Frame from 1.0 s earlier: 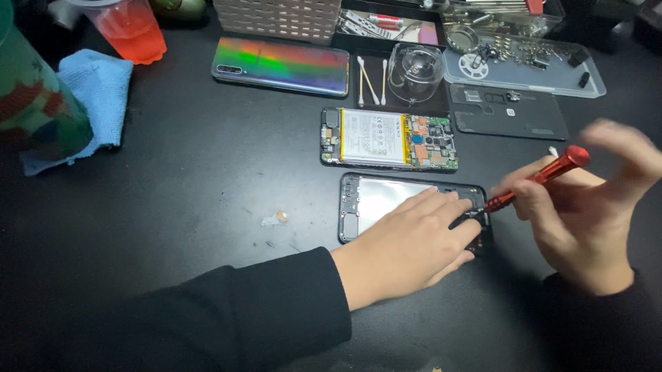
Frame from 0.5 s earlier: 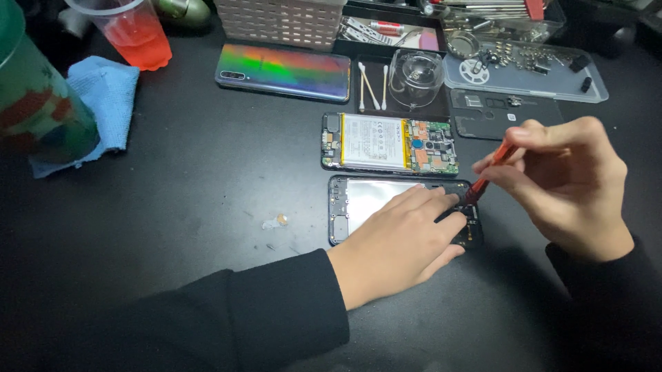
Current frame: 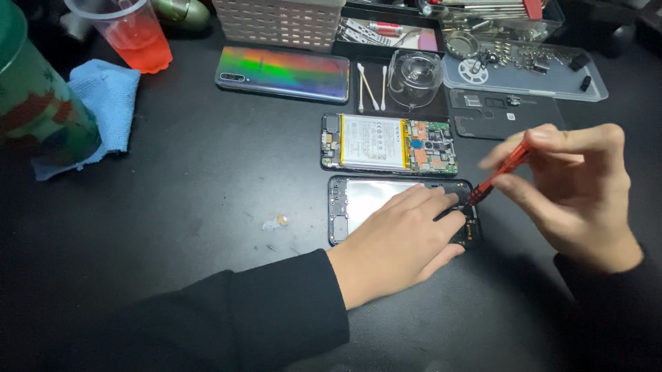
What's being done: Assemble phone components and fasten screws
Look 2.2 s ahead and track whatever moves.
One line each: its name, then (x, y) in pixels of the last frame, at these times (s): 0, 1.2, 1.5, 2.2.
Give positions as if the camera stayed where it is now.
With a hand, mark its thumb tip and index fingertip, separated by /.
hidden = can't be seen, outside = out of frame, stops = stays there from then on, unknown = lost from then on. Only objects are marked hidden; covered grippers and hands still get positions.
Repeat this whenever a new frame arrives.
red precision screwdriver: (499, 174) (629, 130) (545, 91) (527, 99)
right hand: (497, 184)/(541, 145) (632, 80)/(646, 65) (515, 97)/(526, 79) (512, 105)/(519, 99)

